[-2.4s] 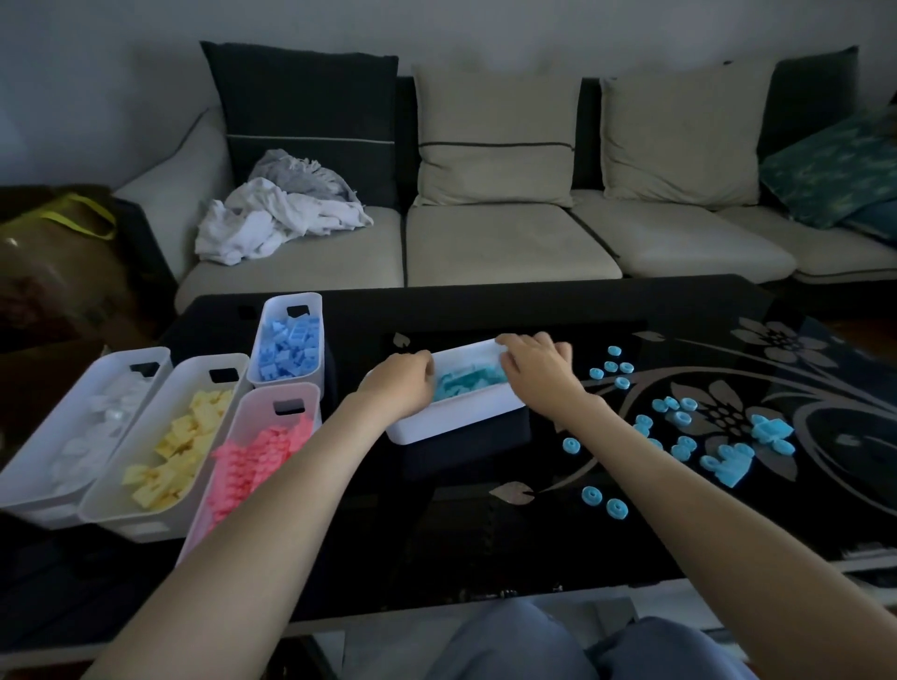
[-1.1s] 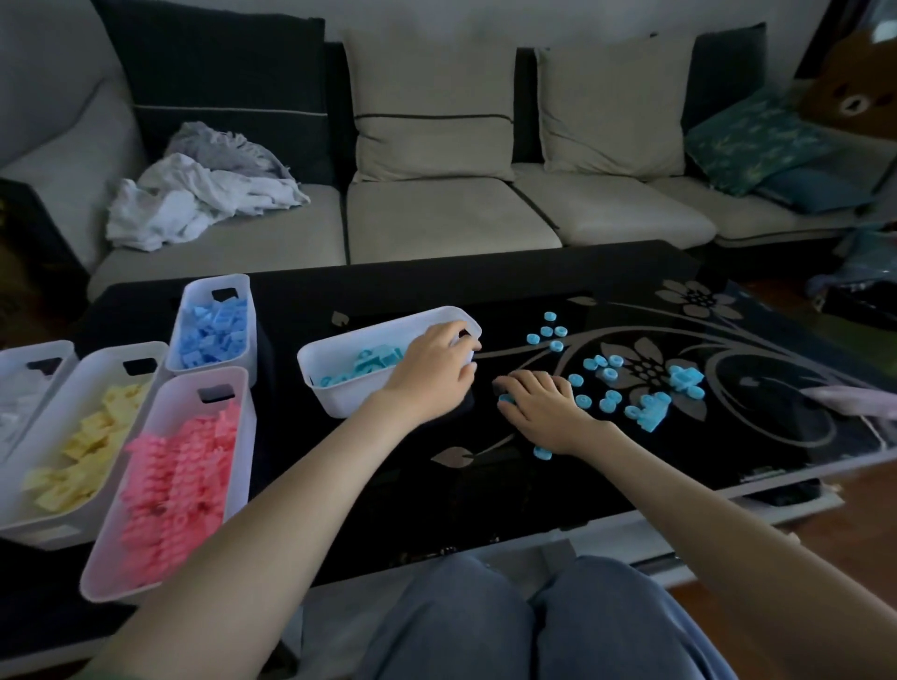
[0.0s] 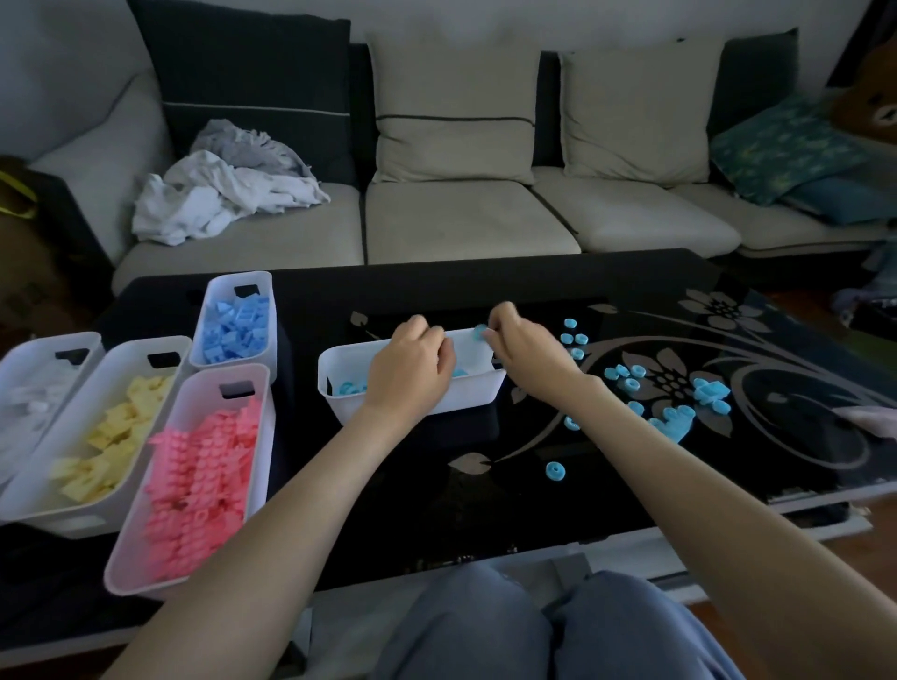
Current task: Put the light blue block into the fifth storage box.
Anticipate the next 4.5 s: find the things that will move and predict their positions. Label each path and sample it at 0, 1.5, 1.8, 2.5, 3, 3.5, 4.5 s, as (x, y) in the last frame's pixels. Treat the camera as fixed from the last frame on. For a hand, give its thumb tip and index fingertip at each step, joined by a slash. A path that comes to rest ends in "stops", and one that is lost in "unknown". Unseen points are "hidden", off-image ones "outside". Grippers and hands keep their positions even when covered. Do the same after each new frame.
left hand: (443, 337)/(433, 355) (576, 384)/(563, 397) (561, 429)/(558, 423) (425, 293)/(417, 337) (432, 334)/(421, 344) (471, 335)/(462, 314) (395, 354)/(413, 349)
right hand: (492, 321)/(497, 320) (614, 375)/(623, 386) (608, 367)/(617, 384) (449, 313)/(462, 325) (512, 340)/(517, 313) (560, 375)/(593, 354) (476, 294)/(490, 331)

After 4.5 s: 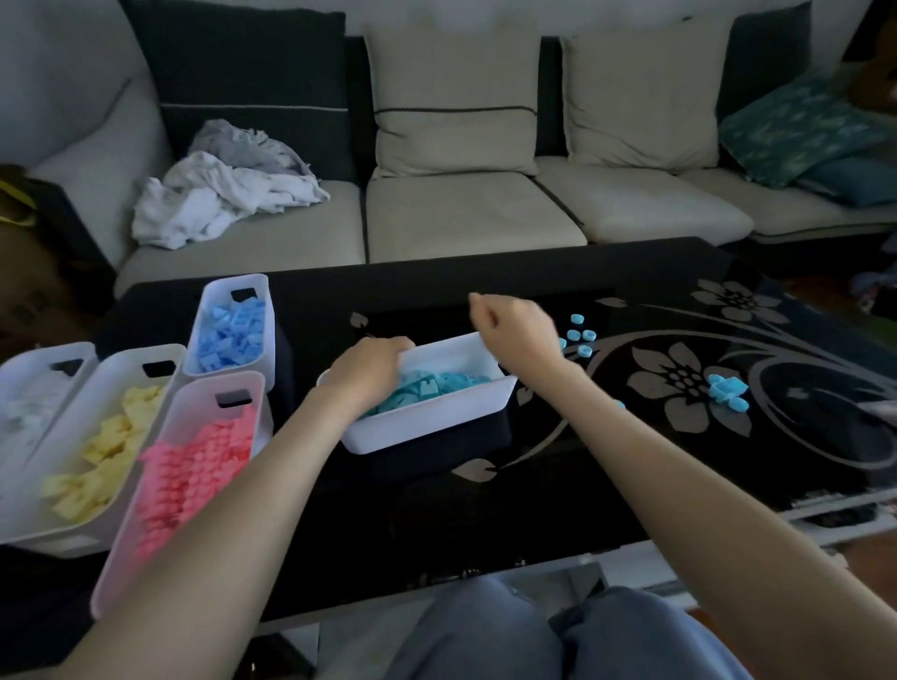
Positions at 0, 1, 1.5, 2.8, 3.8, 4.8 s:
white box of light blue blocks: (425, 393) (436, 393) (460, 392) (526, 382) (499, 366) (443, 377)
bunch of light blue blocks: (727, 391) (727, 391) (727, 391) (676, 371) hidden hidden
left hand: (395, 358)/(414, 352) (402, 358)/(422, 348) (425, 354)/(442, 342) (505, 334)/(511, 331) (467, 329)/(484, 320) (363, 368)/(378, 343)
right hand: (476, 294)/(493, 332) (515, 337)/(515, 325) (596, 403)/(605, 396) (691, 368)/(704, 378) (639, 376)/(657, 353) (413, 456)/(401, 451)

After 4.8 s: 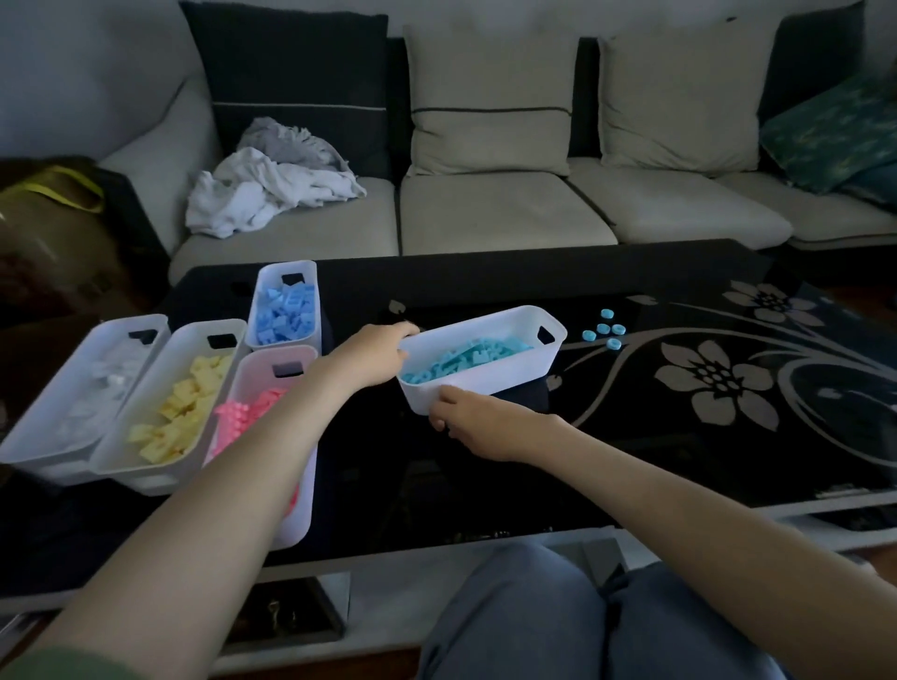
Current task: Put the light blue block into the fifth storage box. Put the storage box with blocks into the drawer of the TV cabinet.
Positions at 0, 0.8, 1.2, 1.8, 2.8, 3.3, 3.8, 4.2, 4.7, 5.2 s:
white box of light blue blocks: (479, 359) (463, 360) (465, 359) (475, 354) (486, 360) (488, 348) (504, 341) (485, 362) (462, 368) (462, 368)
left hand: (405, 347)/(419, 326) (418, 328)/(436, 300) (461, 335)/(441, 319) (473, 331)/(455, 317) (465, 324)/(470, 317) (458, 327)/(467, 320) (475, 311)/(477, 313) (471, 321)/(463, 332) (624, 322)/(630, 323) (768, 403)/(802, 415)
right hand: (448, 430)/(437, 426) (506, 332)/(498, 326) (575, 339)/(580, 319) (570, 332)/(584, 354) (598, 365)/(599, 364) (597, 296)/(616, 283) (589, 281)/(593, 279) (504, 331)/(513, 319) (643, 339)/(639, 336) outside

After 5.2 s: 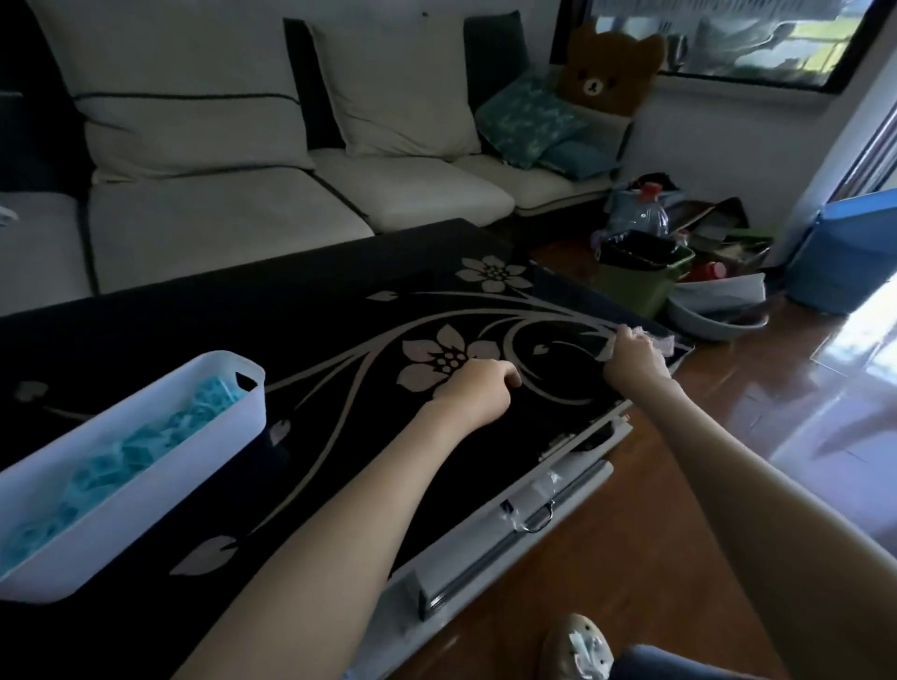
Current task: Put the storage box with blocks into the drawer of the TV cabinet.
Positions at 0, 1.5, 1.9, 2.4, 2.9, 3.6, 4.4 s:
white box of light blue blocks: (119, 477) (119, 477) (119, 477) (119, 477) (119, 477) (131, 465) outside
small pink plastic bag: (648, 345) (513, 572) (486, 538) (480, 530) (463, 542) stops
left hand: (491, 381)/(520, 381) (490, 578)/(504, 566) (467, 569)/(470, 531) (459, 565)/(451, 527) (393, 633)/(426, 611) outside outside
right hand: (618, 365)/(623, 333) (530, 580)/(520, 575) (490, 558)/(483, 555) (491, 548)/(505, 502) (441, 604)/(429, 613) (28, 582)/(51, 527) outside

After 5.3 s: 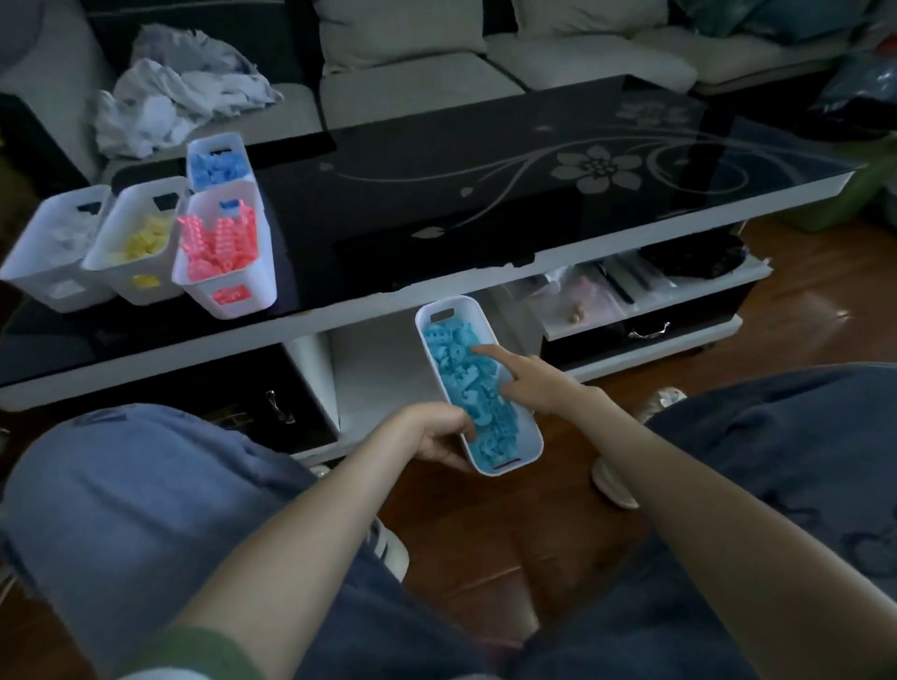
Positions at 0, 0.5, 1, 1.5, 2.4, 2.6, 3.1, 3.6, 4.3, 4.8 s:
white box of light blue blocks: (476, 386) (466, 372) (504, 353) (489, 339) stops
white box of pink blocks: (224, 250) (224, 250) (224, 250) (224, 250) (256, 250) (309, 276) (408, 375) (454, 371) (456, 366) (442, 352)
left hand: (475, 434)/(486, 421) (476, 390)/(484, 393) (497, 375)/(502, 356) (484, 344)/(485, 328) (180, 279)/(178, 291) (267, 273)/(282, 310) (448, 386)/(429, 395) (468, 388)/(458, 389) (452, 375)/(454, 367) (373, 293)/(382, 305)
right hand: (507, 382)/(473, 349) (507, 378)/(502, 346) (525, 371)/(530, 365) (507, 347)/(504, 346) (295, 270)/(287, 287) (365, 290)/(354, 300) (480, 369)/(466, 379) (496, 400)/(483, 405) (477, 410)/(473, 378) (377, 284)/(366, 284)

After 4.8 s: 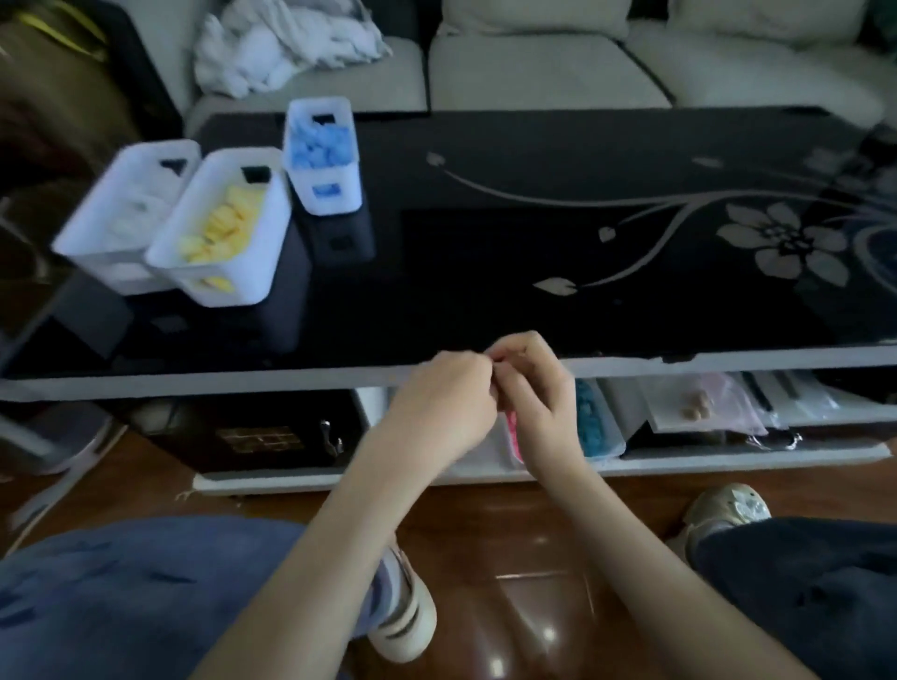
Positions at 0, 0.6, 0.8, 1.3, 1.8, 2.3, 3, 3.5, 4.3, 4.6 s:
white box of yellow blocks: (224, 226) (236, 218) (249, 231) (362, 337) (473, 469) (465, 498) (470, 429) (467, 411) stops
white box of blue blocks: (322, 153) (322, 153) (322, 153) (322, 153) (322, 153) (322, 153) (322, 153) (322, 153) (321, 154) (339, 175)
left hand: (490, 373)/(494, 385) (184, 295)/(186, 234) (175, 302)/(189, 271) (385, 373)/(380, 382) (551, 530)/(506, 512) (532, 556)/(498, 526) (458, 472)/(461, 456) (495, 423)/(505, 408) (319, 226)/(312, 227) (314, 209)/(322, 221)
right hand: (499, 365)/(486, 362) (217, 287)/(202, 249) (234, 266)/(260, 280) (474, 351)/(484, 376) (581, 466)/(561, 461) (559, 498)/(556, 519) (501, 464)/(498, 460) (504, 434)/(494, 428) (345, 210)/(343, 145) (351, 180)/(365, 205)

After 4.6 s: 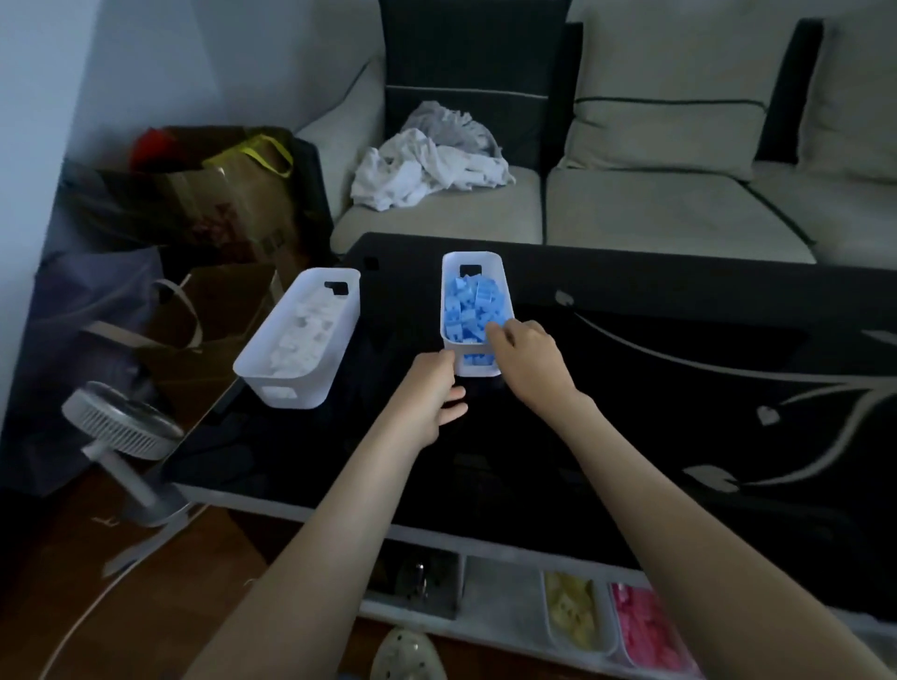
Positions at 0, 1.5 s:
white box of blue blocks: (475, 311) outside
left hand: (452, 349)/(453, 354) outside
right hand: (491, 324)/(498, 346) outside

